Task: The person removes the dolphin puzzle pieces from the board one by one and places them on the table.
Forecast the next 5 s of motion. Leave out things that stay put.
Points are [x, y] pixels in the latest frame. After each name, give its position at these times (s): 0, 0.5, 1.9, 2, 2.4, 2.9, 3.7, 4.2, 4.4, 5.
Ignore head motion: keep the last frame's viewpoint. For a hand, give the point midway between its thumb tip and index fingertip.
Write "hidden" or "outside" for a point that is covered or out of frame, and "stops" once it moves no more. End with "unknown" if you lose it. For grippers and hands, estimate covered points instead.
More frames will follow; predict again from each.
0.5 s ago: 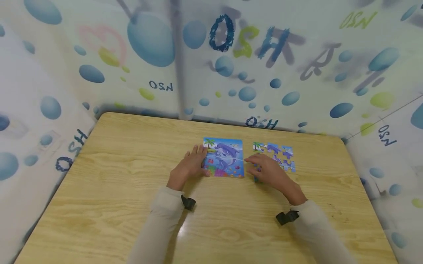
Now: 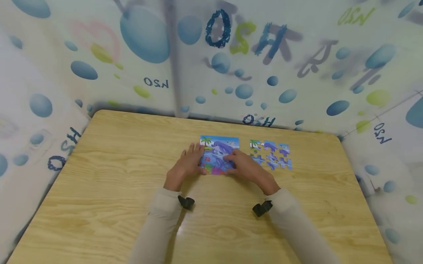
blue and magenta edge puzzle piece: [219, 166] [220, 166] [250, 172] [255, 172] [267, 175] [274, 177] stops
right hand: [221, 167] [220, 167] [252, 170] [257, 172] [271, 176] [277, 176] [239, 173] [226, 169] [226, 170] [224, 174]

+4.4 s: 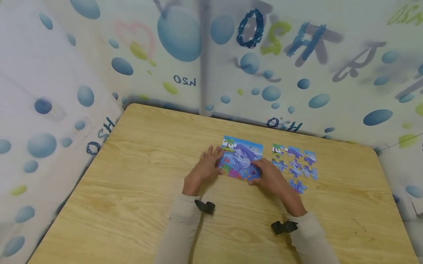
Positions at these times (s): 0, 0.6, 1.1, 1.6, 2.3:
blue corner puzzle piece with red fish: [252, 174] [252, 174] [245, 172] [245, 171] [303, 175]
right hand: [246, 171] [244, 176] [237, 173] [239, 172] [300, 178]

